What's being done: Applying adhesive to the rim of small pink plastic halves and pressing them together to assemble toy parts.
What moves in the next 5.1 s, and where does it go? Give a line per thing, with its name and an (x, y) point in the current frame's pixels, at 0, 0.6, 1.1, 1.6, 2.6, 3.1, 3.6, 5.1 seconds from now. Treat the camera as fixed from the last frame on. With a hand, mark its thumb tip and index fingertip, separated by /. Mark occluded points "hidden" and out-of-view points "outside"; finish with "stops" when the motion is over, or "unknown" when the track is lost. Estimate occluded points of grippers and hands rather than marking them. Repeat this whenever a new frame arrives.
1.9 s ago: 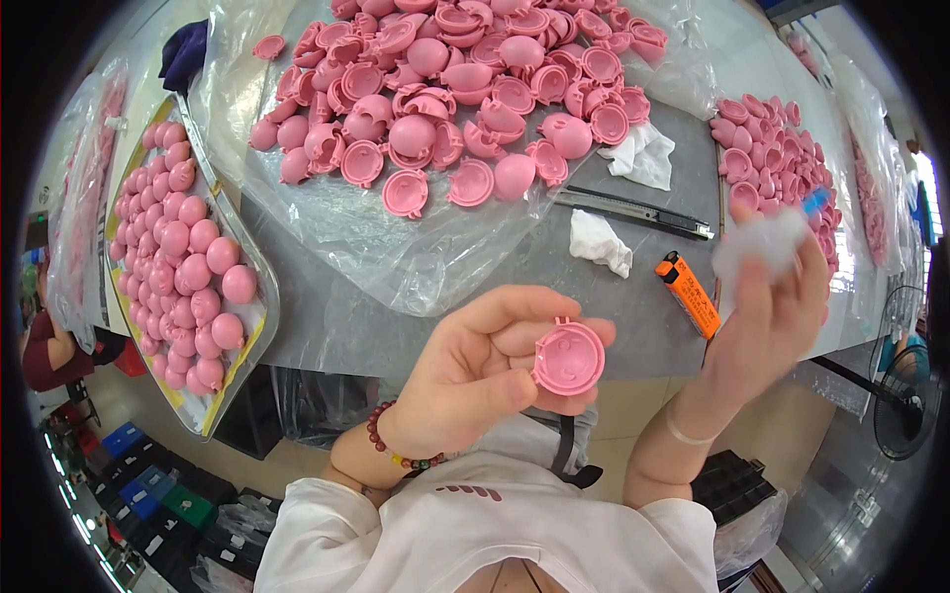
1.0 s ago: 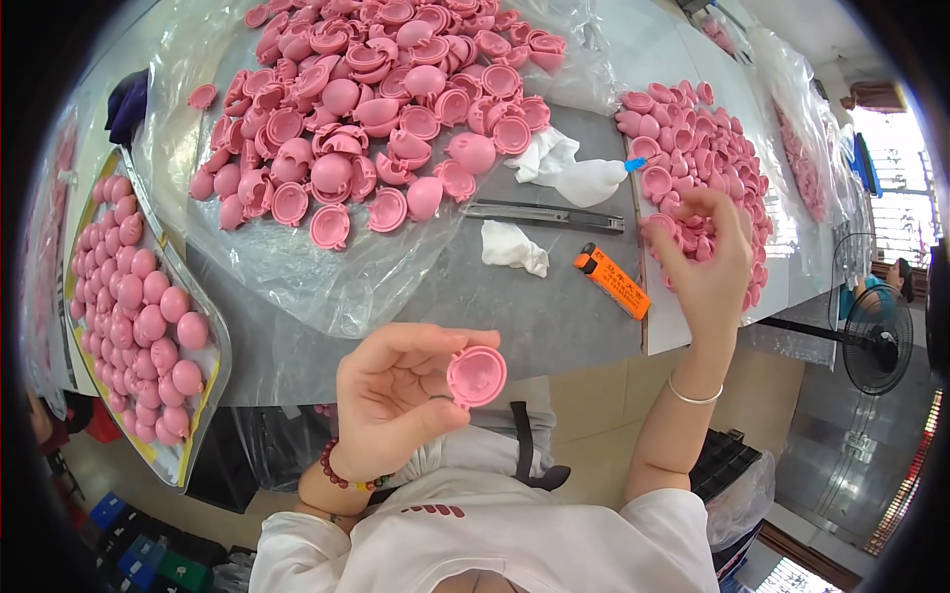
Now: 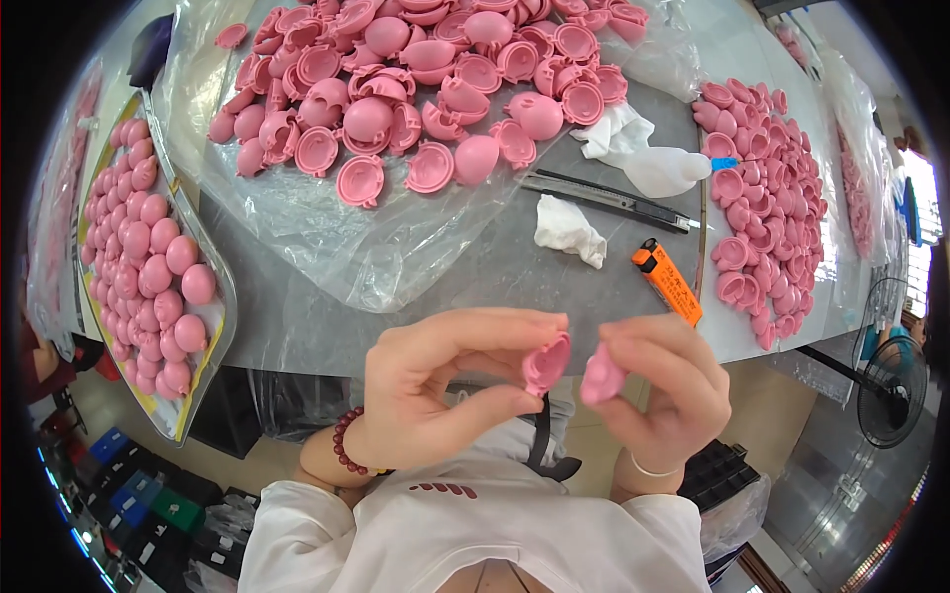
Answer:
glue bottle with blue nozzle: (669, 170) (669, 170) (665, 171) (705, 322) (668, 326) (641, 374) (712, 402) (661, 457)
pink round shell half: (546, 362) (551, 367) (531, 392) (482, 398) hidden hidden hidden hidden
small pink plastic half: (601, 377) (553, 382) (534, 408) (488, 410) hidden hidden hidden hidden
pink round shell half: (359, 179) (359, 179) (359, 179) (359, 179) (350, 173) (527, 371) (534, 372) (505, 357)
left hand: (530, 403)/(529, 327) (545, 423)/(551, 343) (531, 450)/(538, 357) (405, 428)/(522, 356) (360, 241)/(368, 204) (502, 372)/(520, 345) (511, 415)/(525, 316) (510, 411)/(494, 323)
right hand: (596, 372)/(611, 327) (564, 385)/(581, 372) (686, 196)/(712, 151) (718, 342)/(696, 278) (683, 345)/(659, 287) (675, 399)/(610, 331) (703, 473)/(722, 337) (673, 537)/(649, 387)

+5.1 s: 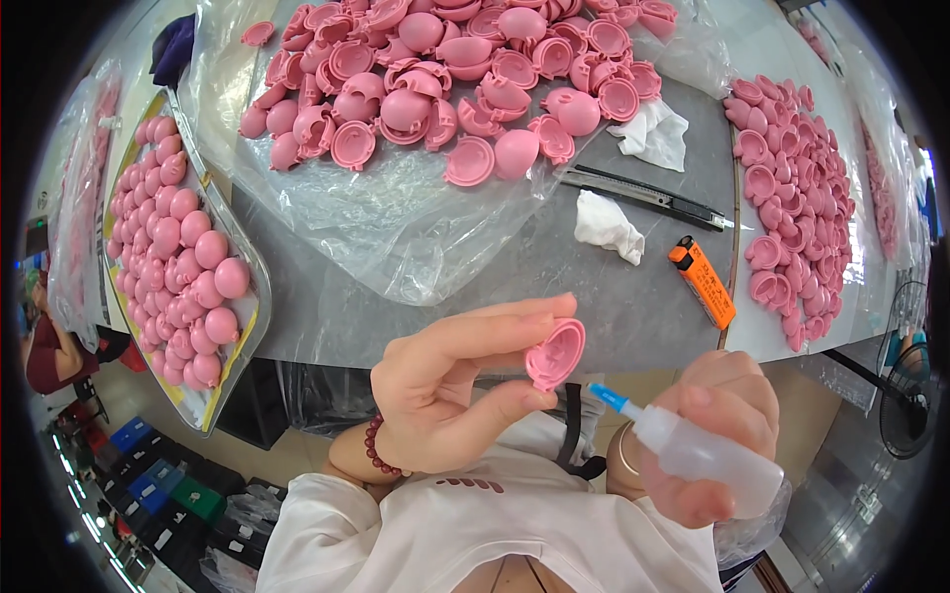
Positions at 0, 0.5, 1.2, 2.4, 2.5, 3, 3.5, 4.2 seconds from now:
glue bottle with blue nozzle: (707, 458) (729, 173) (727, 176) (727, 176) (727, 176) (727, 176) (726, 175) (706, 303)
pink round shell half: (557, 354) (561, 375) (552, 369) (580, 372) (583, 382) (577, 363) (533, 408) (495, 400)
small pink plastic half: hidden hidden (770, 259) (623, 408) (598, 395) (572, 382) (534, 412) (506, 404)
left hand: (554, 408)/(544, 319) (506, 405)/(566, 312) (500, 408)/(536, 300) (563, 417)/(571, 335) (567, 420)/(583, 348) (579, 425)/(577, 329) (504, 450)/(548, 362) (444, 407)/(526, 348)
right hand: (708, 540)/(695, 388) (734, 195)/(764, 168) (765, 267)/(779, 241) (605, 386)/(636, 381) (596, 396)/(629, 392) (590, 404)/(599, 410) (732, 202)/(767, 172) (690, 317)/(696, 276)

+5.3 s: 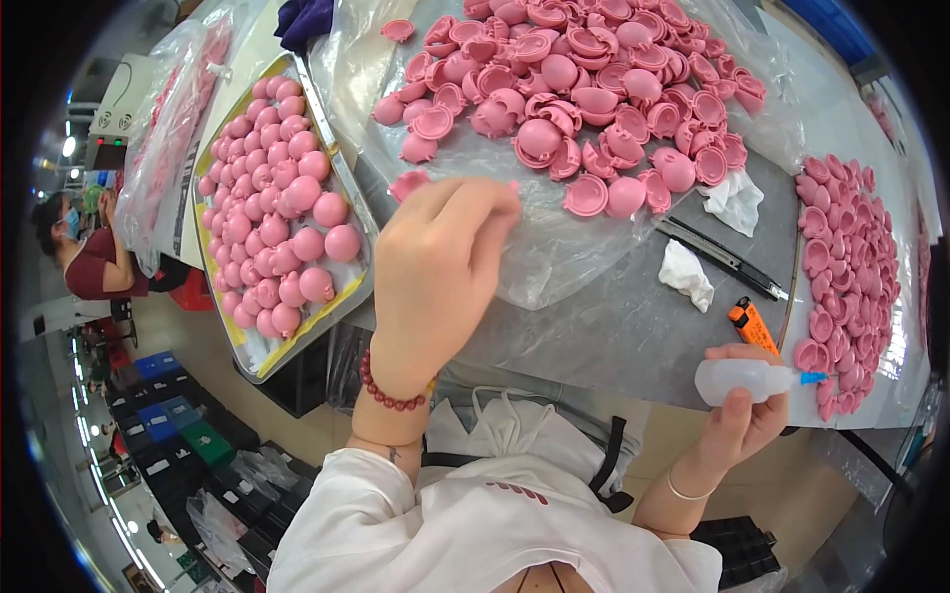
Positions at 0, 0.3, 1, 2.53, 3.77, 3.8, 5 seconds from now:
glue bottle with blue nozzle: (745, 380) (708, 416) (727, 483) (827, 329) (783, 238) stops
pink round shell half: (511, 190) (638, 359) (639, 384) (632, 376) (626, 378) (626, 378) (644, 380)
small pink plastic half: hidden hidden hidden hidden (664, 372) (665, 370) (643, 395)
left hand: (505, 234)/(514, 196) (626, 401)/(640, 380) (619, 427)/(633, 341) (600, 412)/(631, 326) (610, 404)/(611, 318) (610, 407)/(612, 319) (635, 436)/(650, 350)
right hand: (735, 393)/(745, 359) (707, 457)/(692, 379) (702, 566)/(721, 457) (825, 345)/(847, 311) (664, 396)/(669, 356) (667, 392)/(677, 349) (765, 366)/(791, 356)

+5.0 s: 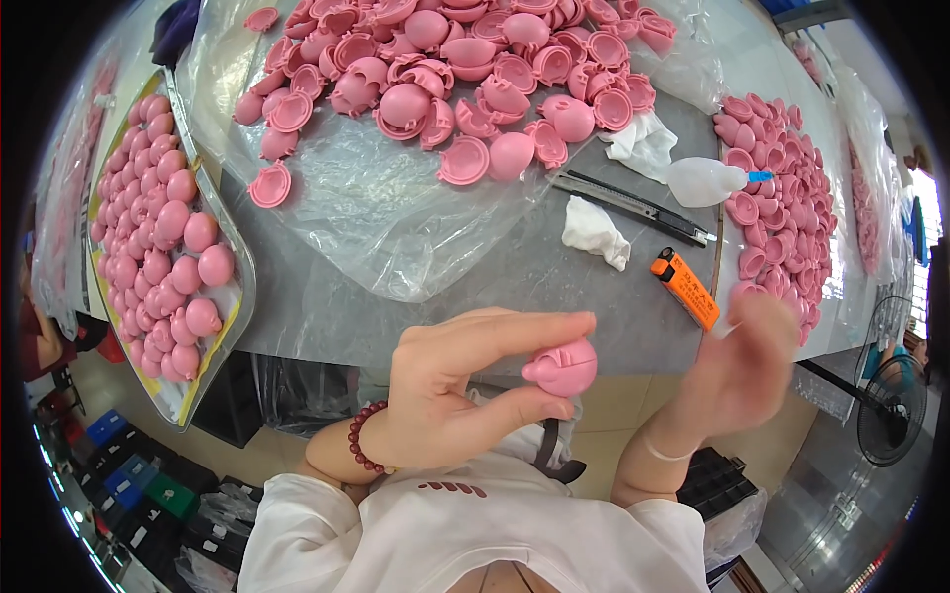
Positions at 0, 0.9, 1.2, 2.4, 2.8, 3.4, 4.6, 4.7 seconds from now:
glue bottle with blue nozzle: (707, 181) (678, 315) (684, 322) (656, 353) (737, 369) (689, 463) (788, 270) (740, 195)
pink round shell half: (563, 360) (517, 377) (438, 357) hidden hidden hidden hidden hidden
small pink plastic half: (566, 377) (522, 389) (442, 367) hidden hidden hidden hidden hidden
pink round shell half: (270, 185) (270, 185) (270, 185) (534, 360) (566, 364) (574, 372) (561, 359) (560, 364)
left hand: (565, 422)/(565, 325) (457, 420)/(546, 338) (457, 370)/(430, 305) (550, 407)/(537, 369) (551, 410)/(563, 320) (564, 432)/(562, 335) (533, 398)/(560, 300) (527, 391)/(565, 305)
right hand: (703, 322)/(734, 309) (694, 343)/(690, 279) (697, 341)/(688, 281) (699, 392)/(637, 303) (748, 415)/(742, 312) (682, 566)/(678, 406) (806, 279)/(816, 241) (747, 211)/(775, 188)

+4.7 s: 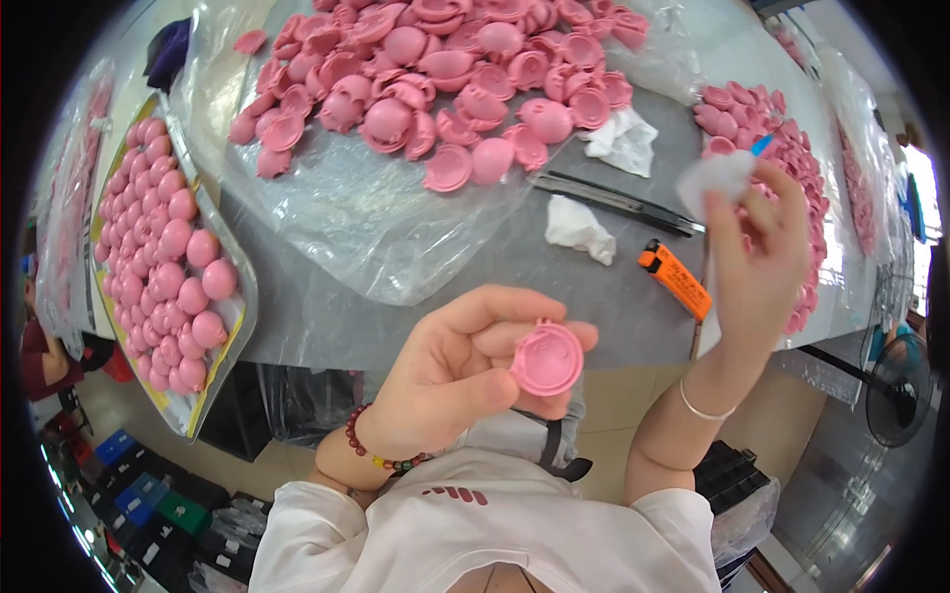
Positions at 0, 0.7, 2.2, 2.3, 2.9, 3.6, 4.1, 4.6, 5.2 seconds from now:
glue bottle with blue nozzle: (717, 179) (681, 165) (681, 165) (681, 165) (681, 165) (676, 310) (815, 343) (787, 378) (699, 304)
pink round shell half: (546, 359) (547, 375) (549, 362) (552, 360) (517, 381) (376, 391) hidden hidden hidden
small pink plastic half: hidden (754, 229) (570, 365) (566, 368) (537, 395) (397, 396) hidden hidden hidden
pink round shell half: (447, 168) (447, 168) (447, 168) (447, 168) (447, 168) (447, 168) (447, 168) (447, 168) (526, 300)
left hand: (512, 385)/(547, 300) (498, 402)/(530, 319) (539, 396)/(552, 336) (547, 406)/(557, 336) (549, 453)/(544, 354) (401, 400)/(377, 337) (605, 477)/(611, 351) (634, 465)/(670, 370) (473, 301)/(488, 283)
right hand: (726, 195)/(754, 169) (744, 234)/(766, 210) (564, 374)/(585, 331) (559, 372)/(588, 336) (718, 246)/(773, 213) (693, 325)/(678, 272) (821, 360)/(789, 276) (804, 404)/(780, 299) (737, 320)/(656, 257)

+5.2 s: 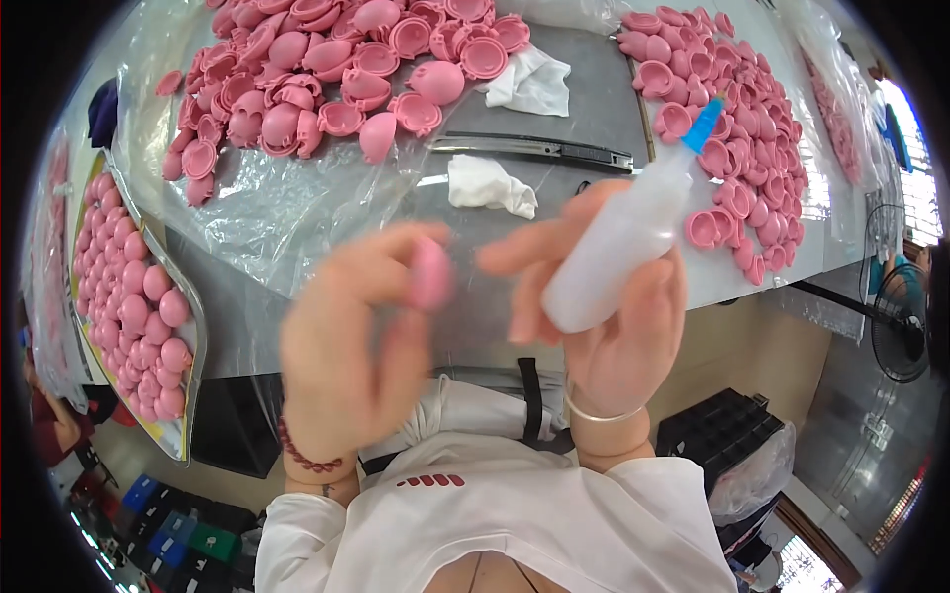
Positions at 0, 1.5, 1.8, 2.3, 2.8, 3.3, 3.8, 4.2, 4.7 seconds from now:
glue bottle with blue nozzle: (620, 245) (606, 428) (595, 420) (587, 418) (614, 86) (594, 89) stops
pink round shell half: (429, 273) (477, 331) (476, 334) (444, 322) (455, 331) (448, 351) (420, 333) (453, 335) (480, 334)
small pink plastic half: hidden hidden hidden hidden hidden (671, 125) (508, 280) (530, 343) (491, 345)
left hand: (374, 284)/(380, 263) (473, 385)/(451, 281) (476, 393)/(459, 296) (453, 373)/(427, 300) (414, 368)/(446, 265) (415, 384)/(434, 286) (400, 388)/(400, 272) (449, 378)/(431, 289) (483, 397)/(471, 310)
right hand: (673, 258)/(570, 199) (641, 547)/(583, 342) (631, 540)/(582, 321) (630, 518)/(584, 325) (635, 111)/(671, 68) (679, 144)/(688, 112) (526, 282)/(511, 260) (520, 333)/(524, 291) (494, 361)/(501, 353)

